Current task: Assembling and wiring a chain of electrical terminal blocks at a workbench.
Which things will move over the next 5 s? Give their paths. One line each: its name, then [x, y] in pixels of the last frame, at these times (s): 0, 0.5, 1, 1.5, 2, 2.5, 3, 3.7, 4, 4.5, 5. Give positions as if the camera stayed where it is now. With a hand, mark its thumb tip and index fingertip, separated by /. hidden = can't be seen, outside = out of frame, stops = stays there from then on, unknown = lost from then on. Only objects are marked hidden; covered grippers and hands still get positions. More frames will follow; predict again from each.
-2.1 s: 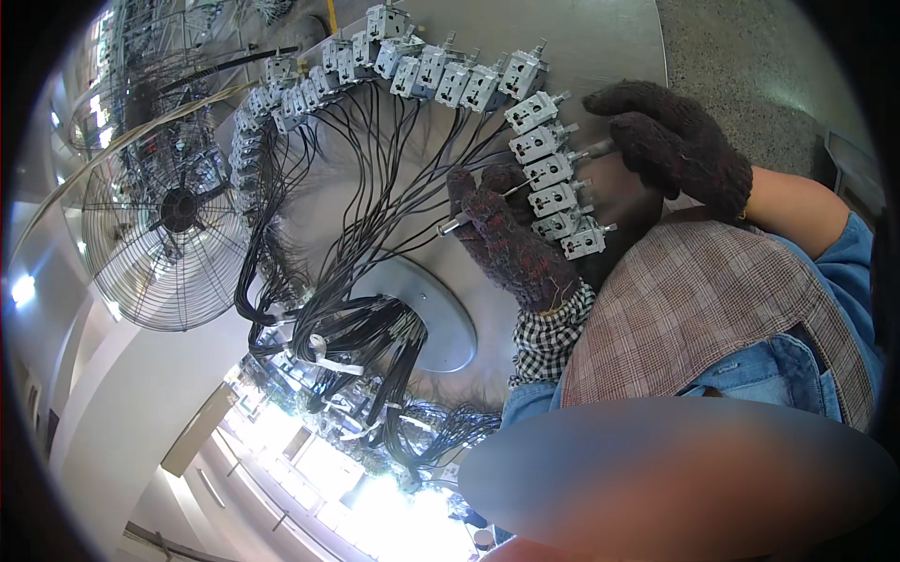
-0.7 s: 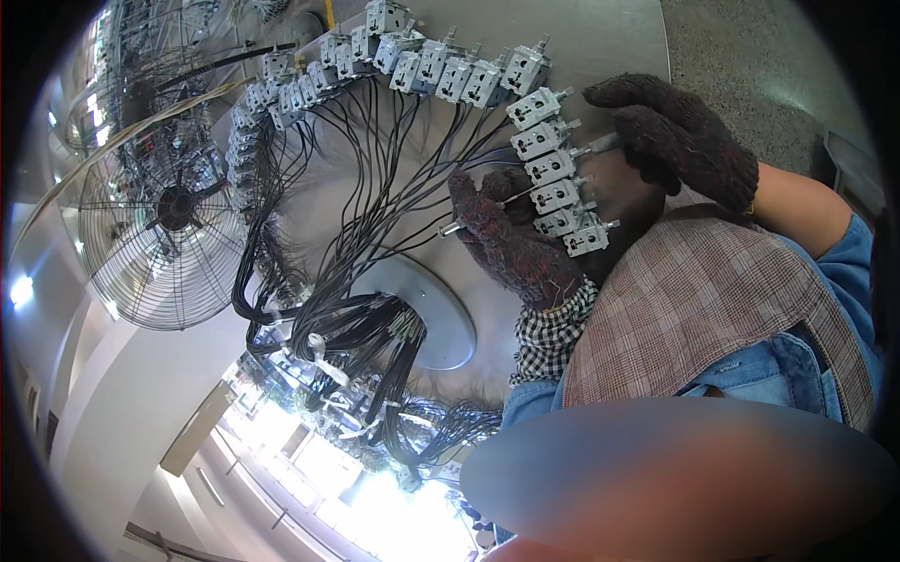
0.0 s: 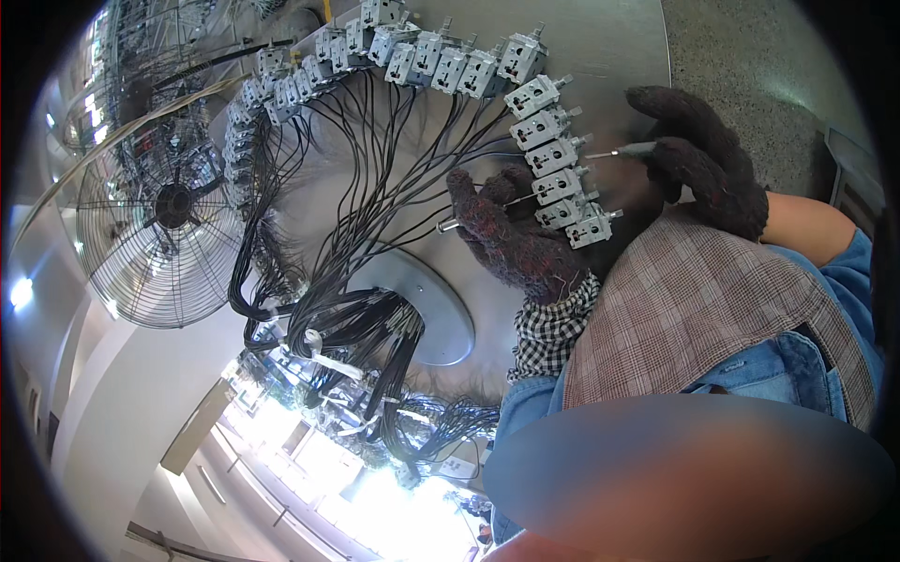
gray-handled screwdriver: [631, 150] [615, 165] [616, 166] [612, 166] stops
left hand: [467, 200]/[472, 171] [467, 203]/[460, 177] [473, 200]/[465, 173] [465, 201]/[463, 173] [474, 208]/[465, 182] stops
right hand: [671, 154]/[645, 106] [642, 163]/[617, 119] [640, 155]/[613, 119] [641, 161]/[613, 128] [640, 164]/[625, 136] [636, 153]/[611, 120] [629, 138]/[605, 128] [635, 164]/[614, 134] [625, 149]/[608, 138] [633, 168]/[611, 139] [636, 180]/[615, 153]

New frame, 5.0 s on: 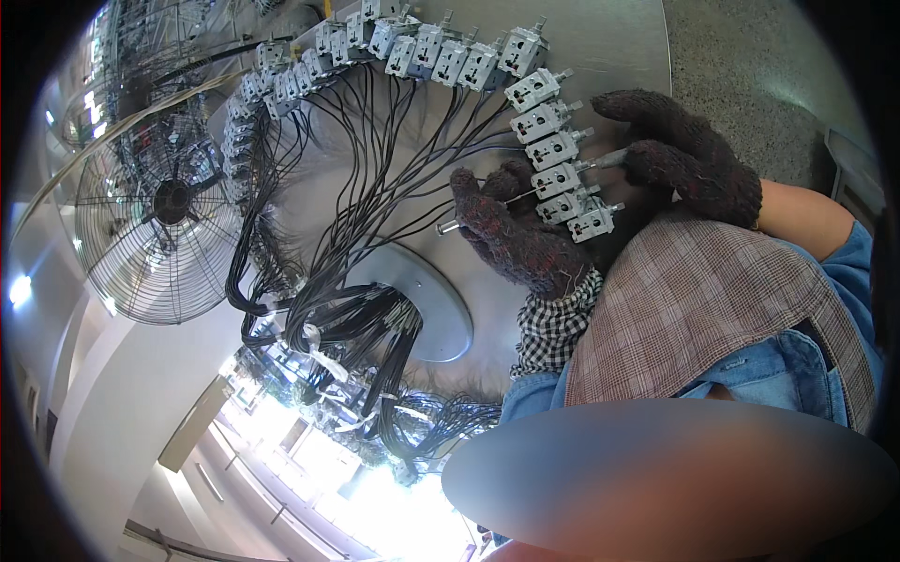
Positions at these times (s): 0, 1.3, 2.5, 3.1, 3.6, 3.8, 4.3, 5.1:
slim silver screwdriver: [487, 211] [484, 245] [507, 239] [509, 240] [515, 238] [516, 243] [517, 242] [522, 238]
gray-handled screwdriver: [612, 159] hidden [629, 179] [620, 199] [628, 199] [626, 196] [627, 199] [633, 192]
gray metal terminal block: [555, 181] [524, 192] [561, 214] stops
gray metal terminal block: [561, 208] [535, 219] [570, 205] [574, 210] [580, 209] [578, 210] [580, 211] [585, 207]
left hand: [475, 201]/[465, 174] [529, 231]/[460, 215] [485, 245]/[512, 207] [496, 247]/[497, 206] [504, 246]/[505, 205] [500, 259]/[503, 212] [499, 244]/[527, 211] [503, 243]/[530, 212]
right hand: [641, 171]/[620, 145] [556, 188]/[515, 157] [661, 171]/[636, 158] [659, 214]/[639, 191] [661, 194]/[642, 173] [657, 200]/[637, 163] [657, 196]/[637, 149] [660, 169]/[635, 150]

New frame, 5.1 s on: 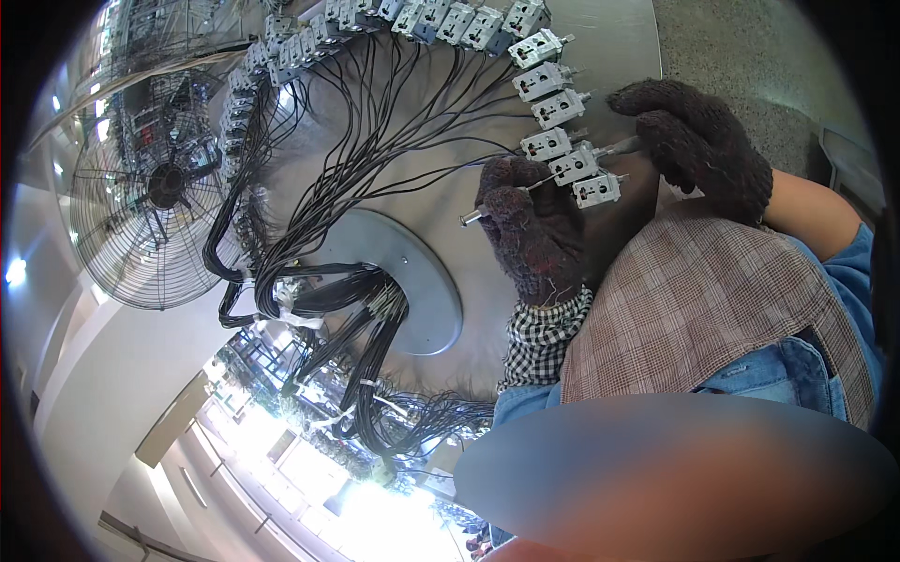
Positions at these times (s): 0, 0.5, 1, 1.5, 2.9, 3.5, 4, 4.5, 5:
slim silver screwdriver: [508, 198] [510, 195] [511, 199] [513, 199] [512, 197] [523, 213] [523, 213] [520, 211] [520, 231]
gray-handled screwdriver: [622, 146] [625, 143] [628, 142] [630, 143] [626, 144] [651, 164] [638, 172] [639, 173] [621, 174]
gray metal terminal block: [574, 166] [577, 164] [577, 162] [577, 162] [575, 160] [554, 166] stops
left hand: [488, 201]/[516, 173] [495, 196]/[522, 171] [490, 206]/[520, 172] [497, 201]/[535, 168] [500, 200]/[521, 171] [518, 223]/[515, 181] [503, 220]/[515, 185] [507, 215]/[519, 185] [528, 220]/[527, 200]
right hand: [647, 118]/[621, 106] [653, 123]/[624, 96] [655, 138]/[626, 92] [654, 136]/[630, 91] [657, 135]/[627, 81] [667, 194]/[664, 157] [657, 182]/[647, 143] [655, 183]/[651, 143] [648, 161]/[622, 129]

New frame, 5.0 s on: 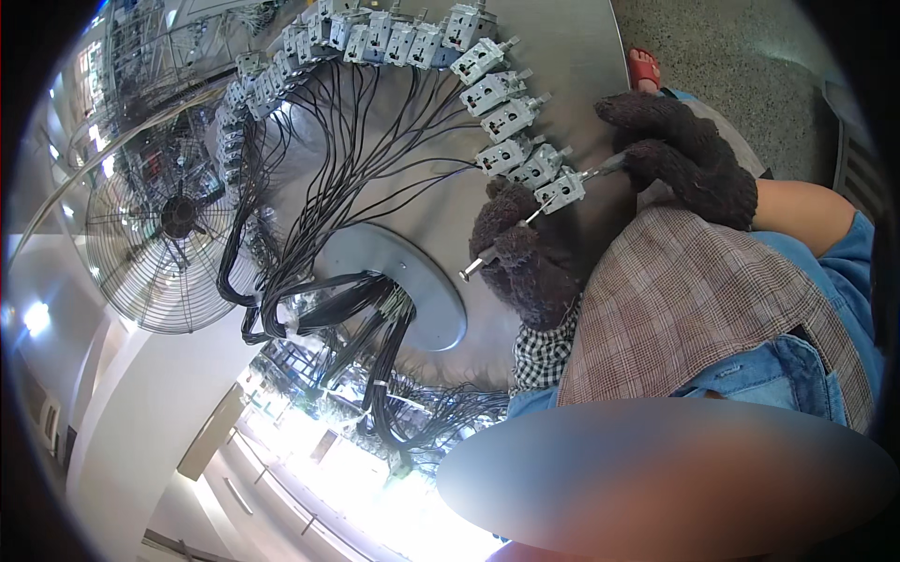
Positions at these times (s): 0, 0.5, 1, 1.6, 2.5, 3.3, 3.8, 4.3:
slim silver screwdriver: [506, 237] [494, 237] [490, 227] stops
gray-handled screwdriver: [612, 164] [602, 164] [602, 163] [599, 165] [598, 166] [596, 172] stops
left hand: [512, 227]/[514, 203] [471, 243]/[488, 205] [485, 225]/[512, 196] [476, 220]/[507, 197] [467, 232]/[493, 195] [470, 236]/[481, 199] [474, 233]/[497, 204] [467, 231]/[492, 208]
right hand: [640, 147]/[608, 113] [629, 172]/[619, 141] [632, 190]/[619, 154] [624, 170]/[606, 142] [623, 156]/[600, 140] [623, 170]/[594, 150] [627, 172]/[593, 149] [614, 156]/[582, 145]

